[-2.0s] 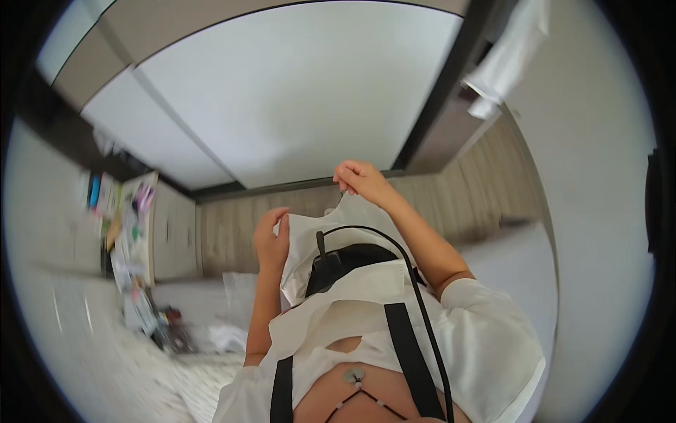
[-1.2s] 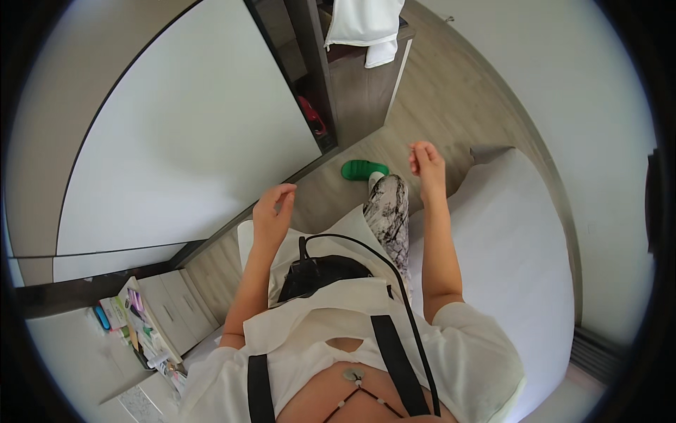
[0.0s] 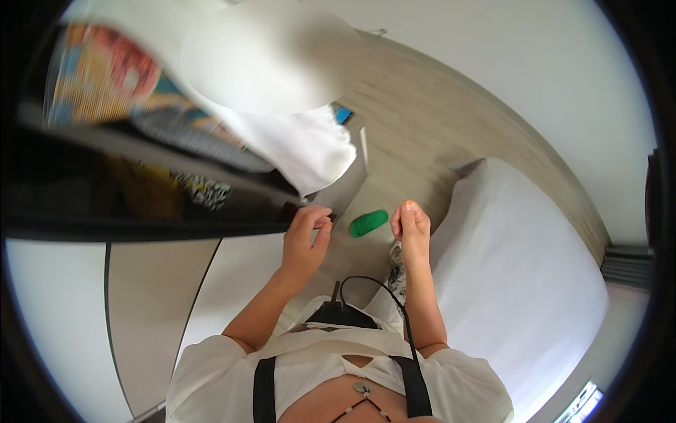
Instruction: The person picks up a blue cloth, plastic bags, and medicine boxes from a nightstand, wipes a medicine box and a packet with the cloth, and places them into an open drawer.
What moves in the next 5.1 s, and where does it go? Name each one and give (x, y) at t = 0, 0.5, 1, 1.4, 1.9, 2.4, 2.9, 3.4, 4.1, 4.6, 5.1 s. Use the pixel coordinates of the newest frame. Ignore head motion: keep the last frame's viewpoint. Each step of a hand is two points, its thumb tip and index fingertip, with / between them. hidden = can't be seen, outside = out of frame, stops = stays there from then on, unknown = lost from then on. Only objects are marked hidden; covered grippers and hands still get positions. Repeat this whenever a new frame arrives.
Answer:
blue cloth: hidden (275, 107) (275, 107) (275, 107) (275, 107) (277, 110) (285, 40) (460, 149) (326, 383) (269, 412) (242, 415)
left hand: (328, 224)/(327, 211) (402, 105)/(398, 94) (367, 58)/(366, 55) (314, 44)/(312, 43) (314, 72)/(307, 76) (357, 66)/(354, 73) (381, 85)/(375, 93) (497, 196)/(491, 205) (425, 393)/(418, 397) outside outside
right hand: (408, 201)/(397, 222) (488, 62)/(484, 88) (426, 18)/(427, 27) (342, 3)/(345, 9) (299, 80)/(290, 88) (276, 107)/(268, 114) (267, 41)/(263, 35) (406, 135)/(389, 126) (272, 382)/(290, 390) (223, 409)/(235, 409) (213, 409)/(223, 415)

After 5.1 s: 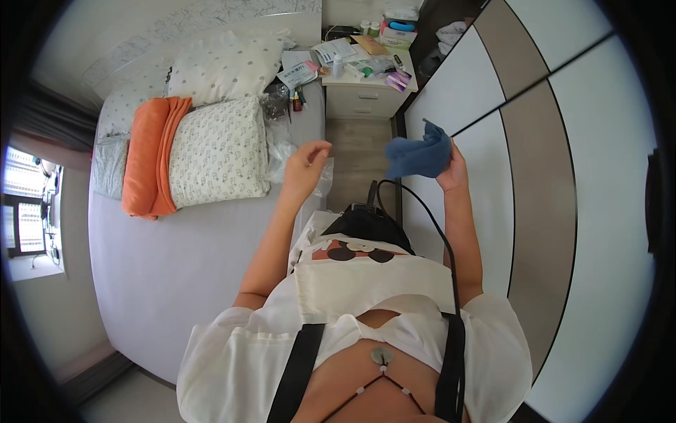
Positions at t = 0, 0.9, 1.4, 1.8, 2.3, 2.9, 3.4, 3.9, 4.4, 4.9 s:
blue cloth: (419, 154) (404, 105) (386, 121) (374, 115) (362, 107) (359, 114) (364, 120) (366, 132) (368, 139) (369, 133)
large translucent white plastic bag: (290, 161) (290, 161) (290, 161) (280, 149) (281, 89) (298, 75) (310, 79) (292, 90) (296, 87) (300, 95)
left hand: (325, 154)/(327, 148) (354, 111)/(353, 111) (302, 168)/(300, 155) (292, 157)/(290, 154) (287, 86)/(283, 79) (283, 78)/(280, 73) (314, 83)/(316, 79) (313, 77)/(311, 72) (294, 74)/(289, 67) (303, 84)/(300, 78)
right hand: (451, 137)/(436, 132) (416, 96)/(405, 93) (400, 109)/(389, 107) (386, 103)/(376, 102) (373, 97)/(364, 100) (361, 108)/(360, 102) (361, 110)/(364, 99) (366, 124)/(365, 116) (368, 130)/(368, 131) (370, 125)/(369, 125)

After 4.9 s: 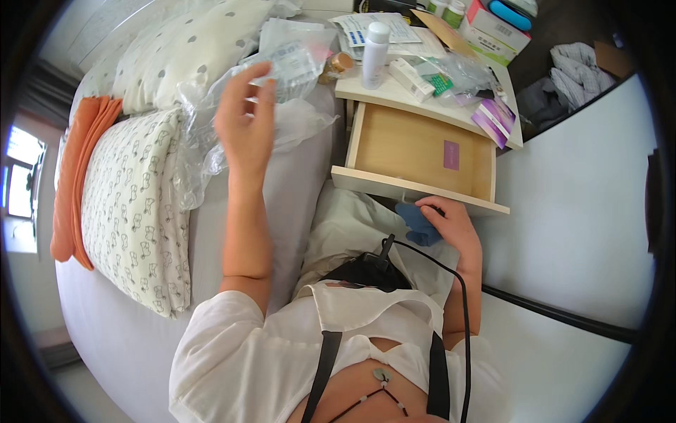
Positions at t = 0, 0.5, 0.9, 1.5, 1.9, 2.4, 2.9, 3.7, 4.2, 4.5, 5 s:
blue cloth: (418, 223) (420, 182) (416, 180) (473, 195) (464, 207) (479, 205) stops
large translucent white plastic bag: (254, 116) (238, 117) (196, 111) (267, 102) (268, 106) (306, 129) (354, 155) (370, 127) (336, 99) (336, 129) (376, 147)
left hand: (264, 83)/(260, 66) (252, 130)/(248, 109) (163, 126)/(166, 118) (237, 101)/(243, 90) (239, 114)/(246, 100) (265, 124)/(291, 106) (249, 108)/(256, 107) (276, 118)/(272, 113) (330, 119)/(357, 117) (314, 114)/(339, 107) (368, 152)/(376, 141)
right hand: (425, 209)/(422, 204) (441, 148)/(434, 141) (434, 139)/(426, 130) (485, 171)/(490, 154) (480, 173)/(483, 164) (337, 146)/(345, 98) (461, 117)/(453, 112) (493, 113)/(484, 111) (361, 171)/(351, 146) (378, 170)/(380, 135) (386, 158)/(411, 107)

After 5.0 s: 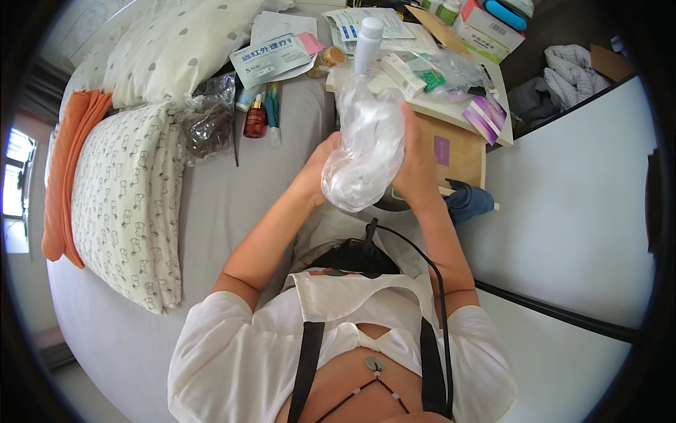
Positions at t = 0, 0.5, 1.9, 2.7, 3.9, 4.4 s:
large translucent white plastic bag: (365, 143) (371, 165) (330, 127) (351, 176) (375, 152) (382, 152)
left hand: (357, 147)/(365, 136) (353, 143)/(348, 117) (320, 137)/(323, 117) (344, 154)/(346, 142) (370, 165)/(370, 147) (371, 159)/(375, 144)
right hand: (375, 154)/(401, 103) (392, 152)/(393, 153) (363, 182)/(366, 176) (373, 158)/(374, 157) (390, 142)/(392, 135) (385, 138)/(394, 122)

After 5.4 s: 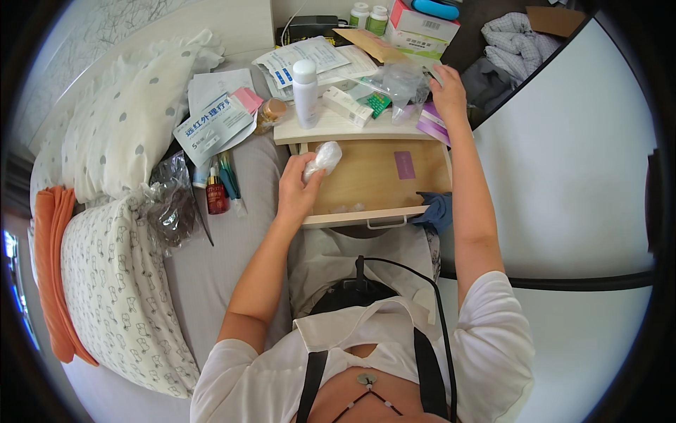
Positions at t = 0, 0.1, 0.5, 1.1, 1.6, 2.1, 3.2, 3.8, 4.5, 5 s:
blue cloth: (434, 210) (434, 210) (434, 210) (434, 210) (434, 210) (434, 210) (434, 210) (434, 210) (432, 213) (444, 192)
large translucent white plastic bag: (324, 159) (322, 158) (305, 166) (294, 165) (293, 163) (297, 167) (294, 171) (320, 202) (317, 217) (347, 223)
small clear plastic wrapper: (406, 82) (413, 78) (452, 84) (372, 137) (307, 176) (214, 308) stops
white spray can: (305, 93) (305, 93) (305, 93) (305, 93) (305, 93) (305, 93) (304, 92) (344, 131) (339, 146) (362, 155)
left hand: (321, 171)/(315, 157) (319, 171)/(313, 157) (305, 169)/(307, 152) (289, 164)/(296, 149) (284, 162)/(299, 152) (289, 163)/(299, 156) (290, 163)/(291, 147) (327, 170)/(324, 155) (326, 176)/(344, 176) (355, 196)/(357, 180)
right hand: (431, 79)/(434, 67) (445, 73)/(449, 61) (475, 92)/(474, 85) (404, 130)/(417, 108) (355, 147)/(355, 116) (225, 251)/(207, 219) (297, 109)/(315, 79) (343, 135)/(339, 119) (437, 210)/(441, 189) (464, 178)/(463, 165)

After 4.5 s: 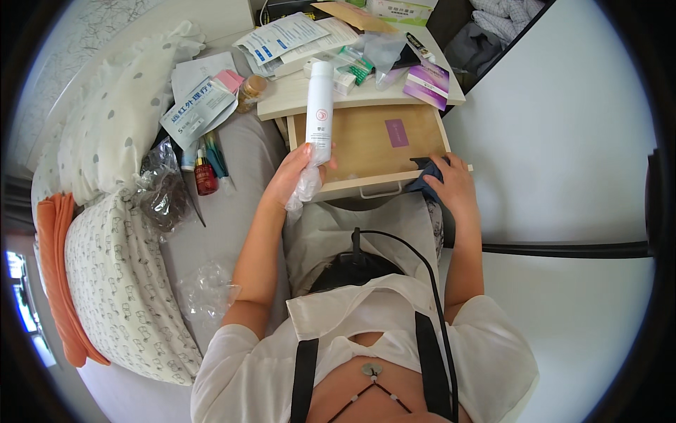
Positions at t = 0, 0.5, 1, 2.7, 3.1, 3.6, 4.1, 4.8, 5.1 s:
blue cloth: (427, 178) (436, 154) (379, 155) (383, 165) (434, 143) (407, 184) stops
large translucent white plastic bag: (305, 187) (338, 192) (349, 196) (346, 193) (346, 194) (354, 202) (270, 153) (277, 144) (275, 143)
white spray can: (319, 112) (345, 119) (354, 125) (345, 119) (344, 122) (368, 130) (333, 128) (314, 171) (314, 174)
left hand: (310, 144)/(331, 145) (342, 163)/(346, 148) (354, 172)/(333, 152) (353, 165)/(346, 150) (352, 164)/(348, 151) (364, 177)/(354, 155) (266, 130)/(267, 121) (267, 124)/(270, 124) (273, 134)/(265, 123)
right hand: (432, 176)/(436, 154) (457, 140)/(456, 127) (392, 116)/(385, 97) (388, 147)/(387, 117) (431, 161)/(432, 134) (401, 141)/(396, 119) (337, 132)/(336, 108) (319, 181)/(314, 163) (328, 159)/(325, 141)

